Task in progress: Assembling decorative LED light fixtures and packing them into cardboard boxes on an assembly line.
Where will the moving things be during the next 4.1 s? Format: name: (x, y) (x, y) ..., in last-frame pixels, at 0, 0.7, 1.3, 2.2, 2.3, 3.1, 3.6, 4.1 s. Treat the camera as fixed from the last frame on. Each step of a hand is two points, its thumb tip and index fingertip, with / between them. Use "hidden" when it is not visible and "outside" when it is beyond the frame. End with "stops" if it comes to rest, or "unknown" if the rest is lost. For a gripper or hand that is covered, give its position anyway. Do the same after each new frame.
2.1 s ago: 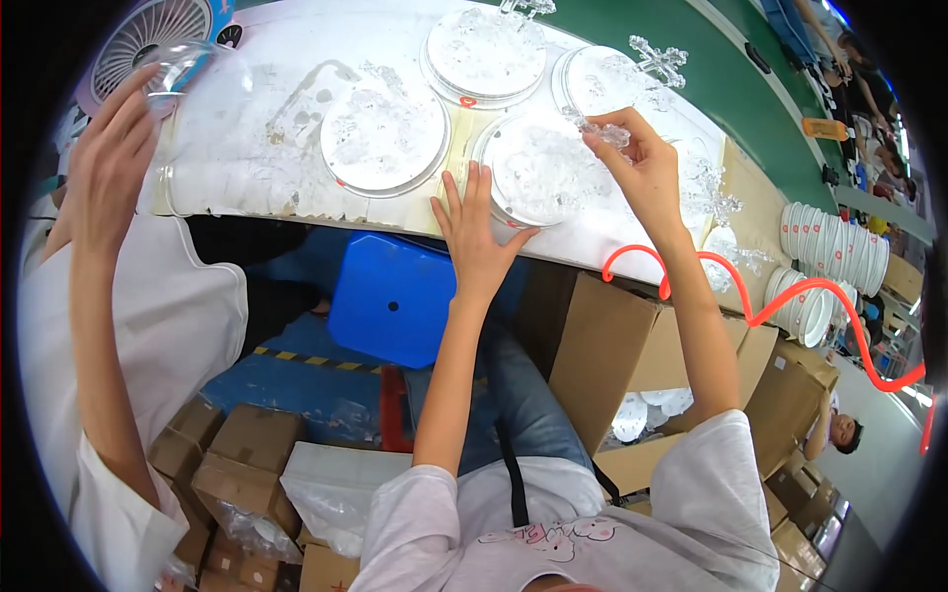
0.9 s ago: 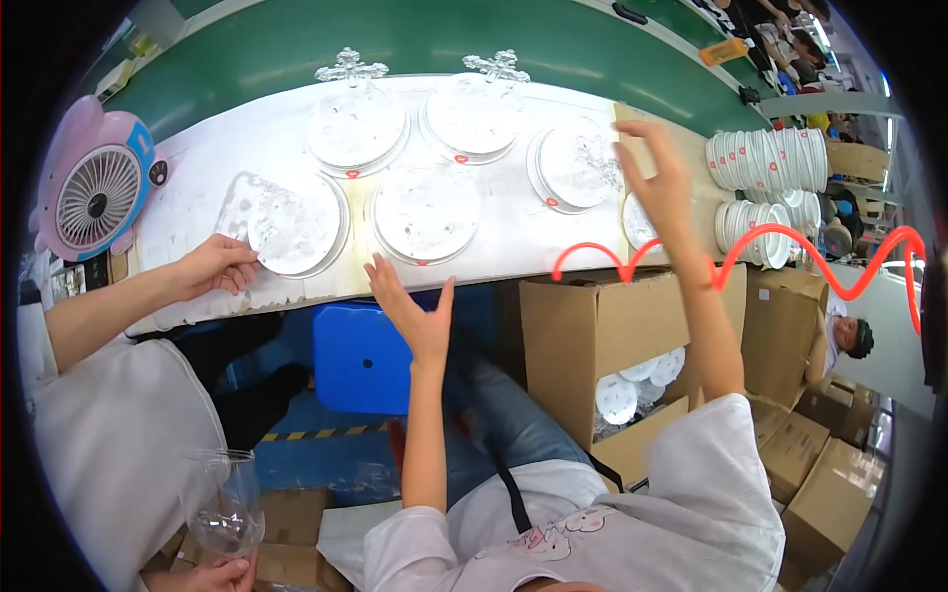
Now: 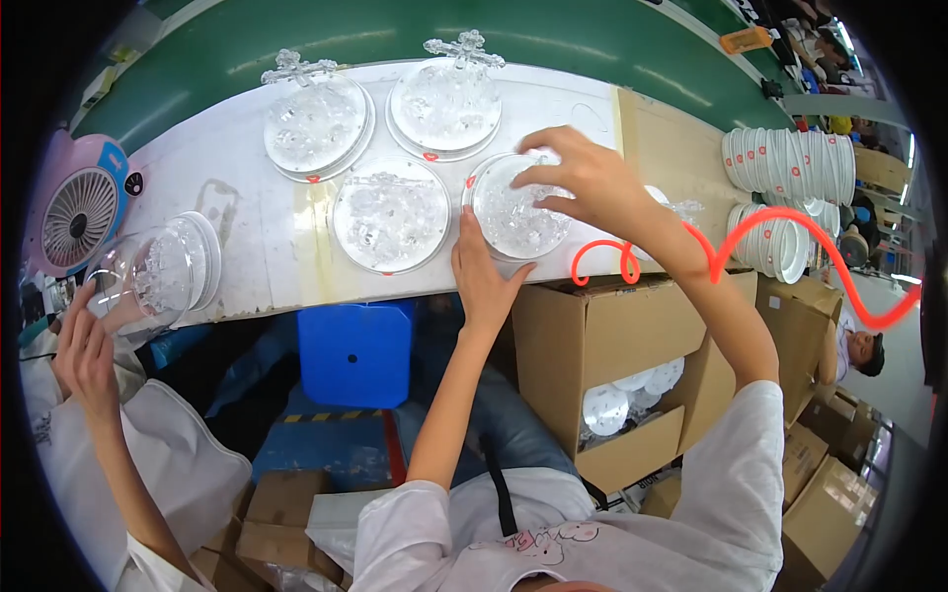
clear crystal cross ornament on white disc: (521, 206) (583, 204) (548, 206) stops
white ring base with red sticker: (511, 210) (543, 218) (528, 210) stops
left hand: (530, 263)/(469, 214) (549, 272)/(511, 191) (546, 263)/(490, 208) unknown
right hand: (554, 192)/(537, 170) (649, 184)/(652, 176) (603, 189)/(607, 174) (588, 196)/(596, 183) (587, 193)/(595, 181) (584, 193)/(591, 179) (583, 188)/(593, 173) (580, 240)/(591, 200)

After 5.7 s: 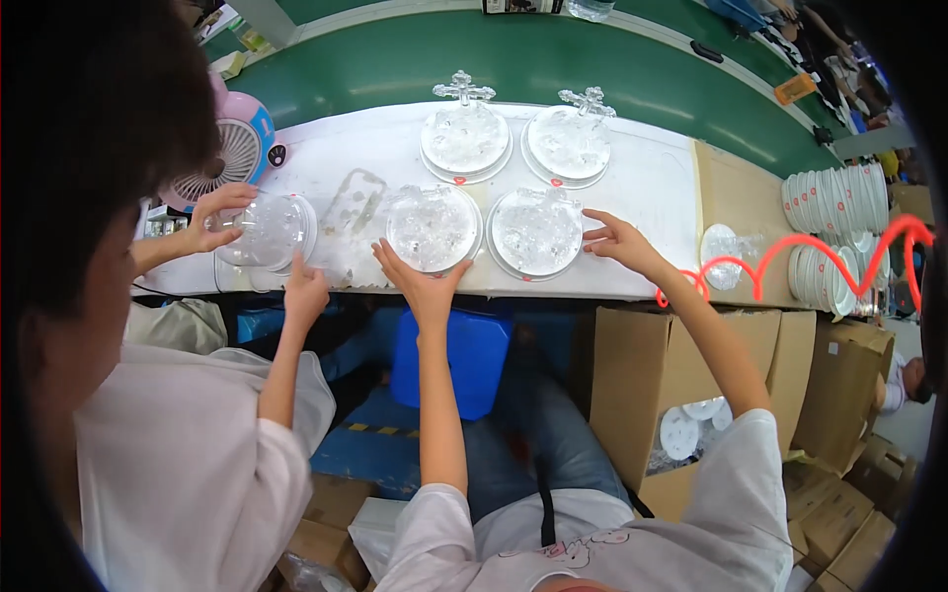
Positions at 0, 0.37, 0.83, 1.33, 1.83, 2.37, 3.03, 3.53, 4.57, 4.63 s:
blue square plastic stool: (450, 366) (450, 366) (450, 366) (450, 366) (450, 366) (450, 366) (454, 358) (447, 358) (521, 351) (521, 351)
left hand: (472, 263)/(389, 243) (468, 449)/(462, 425) (421, 554)/(423, 540) (520, 493)/(523, 479) (487, 499)/(490, 486) (497, 489)/(497, 477) (470, 425)/(457, 409) (489, 492)/(481, 480) (486, 451)/(478, 441) (478, 436)/(471, 428)
right hand: (600, 247)/(590, 215) (415, 561)/(400, 548) outside outside outside outside (491, 404)/(510, 386) (480, 377)/(493, 354) (570, 446)/(562, 445) (582, 446)/(570, 448)

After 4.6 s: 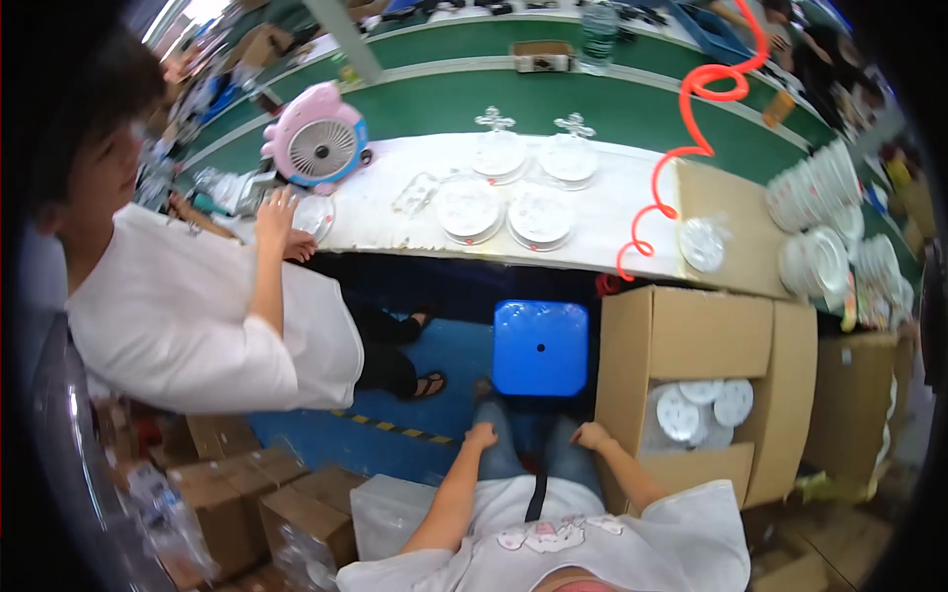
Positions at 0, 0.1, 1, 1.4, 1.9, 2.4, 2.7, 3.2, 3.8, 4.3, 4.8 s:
clear crystal cross ornament on white disc: (702, 243) (702, 243) (702, 243) (702, 243) (702, 243) (702, 243) (702, 243) (702, 243) (702, 243) (692, 248) (765, 288)
white ring base with red sticker: hidden hidden (816, 257) (816, 257) (812, 252) (819, 255) (843, 259) (761, 265) (610, 332) (583, 386) (635, 372)
left hand: (498, 434)/(492, 427) (492, 419)/(487, 413) (489, 403)/(484, 400) (495, 405)/(491, 397) (327, 383)/(318, 376) (406, 430)/(394, 425) (488, 424)/(479, 412) (702, 300)/(691, 262) (558, 349)/(561, 303) (534, 414)/(525, 359) (577, 378)/(598, 319)
right hand: (578, 440)/(570, 440) (588, 437)/(577, 438) (625, 454)/(614, 452) (778, 314)/(786, 307) (804, 281)/(804, 276) (808, 275)/(815, 269) (826, 263)/(833, 264) (795, 327)/(785, 294) (684, 332)/(686, 309) (708, 227)/(705, 215) (798, 297)/(802, 288)

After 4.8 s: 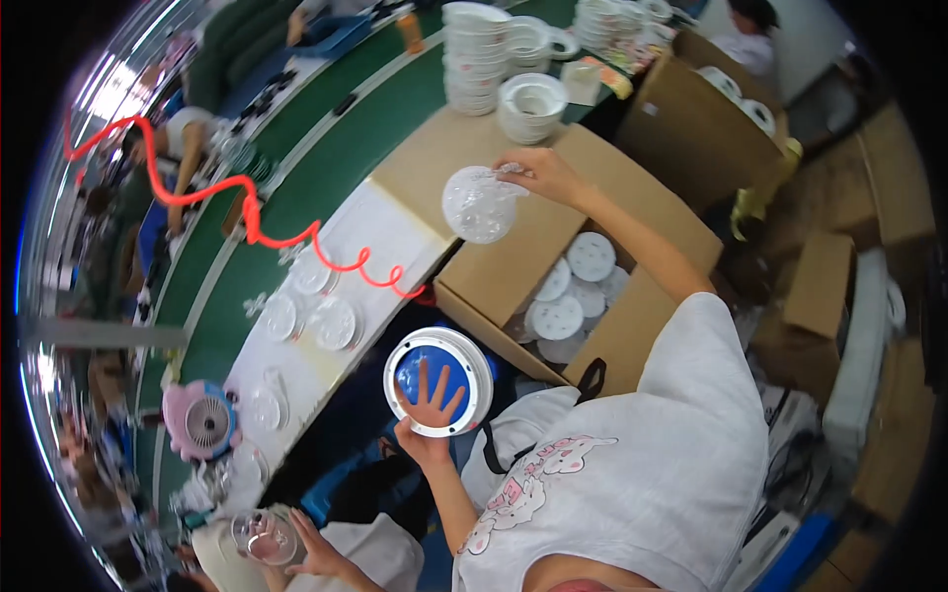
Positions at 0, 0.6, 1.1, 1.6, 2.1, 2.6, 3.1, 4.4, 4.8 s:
clear crystal cross ornament on white disc: (480, 203) (499, 310) (429, 397) (419, 408) (429, 418) (428, 408) (399, 439) (394, 458) (401, 451)
white ring base with red sticker: (438, 382) (467, 354) (441, 365) (438, 386) (441, 407) (396, 420) (380, 425) (419, 417) (423, 416)
left hand: (409, 426)/(392, 377) (411, 389)/(419, 314) (377, 399)/(392, 347) (381, 420)/(394, 374) (382, 437)/(388, 396) (357, 431)/(375, 405) (334, 446)/(361, 457) (349, 436)/(367, 402) (352, 428)/(371, 398)
right hand: (502, 179)/(500, 168) (595, 266)/(590, 238) (418, 360)/(401, 333) (385, 374)/(370, 344) (391, 382)/(379, 354) (430, 372)/(418, 350) (400, 414)/(389, 390) (356, 442)/(336, 421) (365, 430)/(341, 408)

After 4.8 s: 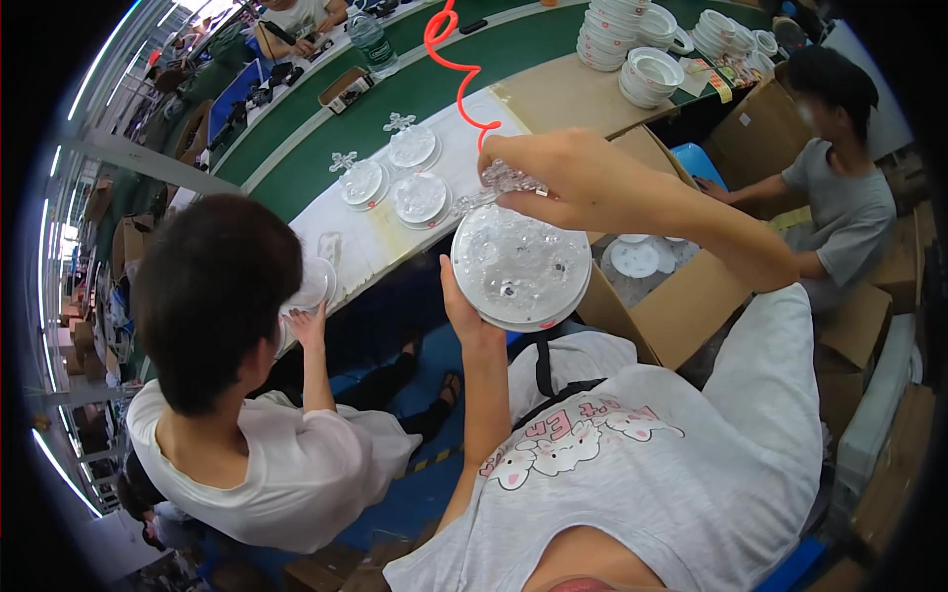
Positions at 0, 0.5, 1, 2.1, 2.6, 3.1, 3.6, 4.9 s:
clear crystal cross ornament on white disc: (520, 260) (533, 245) (529, 251) (487, 269) (400, 242) (367, 239) (376, 224) (376, 224)
white ring base with red sticker: (520, 269) (538, 260) (527, 261) (491, 276) (405, 248) (371, 244) (381, 231) (381, 231)
blue square plastic stool: (479, 268) (479, 268) (479, 268) (479, 268) (479, 268) (479, 268) (479, 268) (488, 328)
left hand: (441, 258)/(474, 233) (460, 242)/(483, 223) (442, 247)/(474, 222) (460, 309)/(457, 299) (390, 281)/(389, 275) (361, 275)/(358, 274) (390, 288)/(377, 290) (485, 372)/(462, 368)
right hand: (514, 199)/(499, 168) (502, 167)/(487, 136) (511, 192)/(490, 151) (522, 274)/(516, 276) (442, 257)/(441, 237) (537, 316)/(529, 314) (575, 311)/(571, 300) (610, 299)/(603, 280)

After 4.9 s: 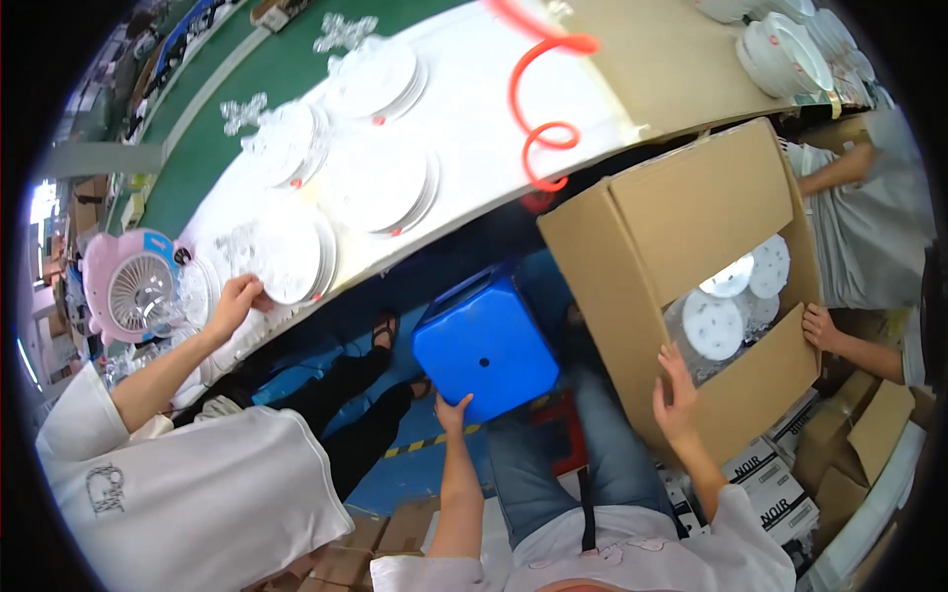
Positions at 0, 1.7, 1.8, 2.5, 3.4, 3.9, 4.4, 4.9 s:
large cardboard box of crystal ornaments: (696, 296) (685, 279) (683, 278) (706, 295) (704, 294) (691, 270) (688, 271) (700, 291)
left hand: (473, 391)/(444, 378) (481, 198)/(491, 197) (487, 200)/(495, 198) (480, 220)/(479, 248) (685, 178)/(705, 140) (623, 129)/(591, 73) (622, 130)/(589, 74) (631, 137)/(595, 77)
right hand: (672, 382)/(673, 357) (644, 413)/(655, 398) (642, 413)/(654, 398) (584, 338)/(591, 331) (733, 219)/(767, 174) (724, 355)/(759, 354) (739, 351)/(745, 343) (803, 476)/(815, 469)

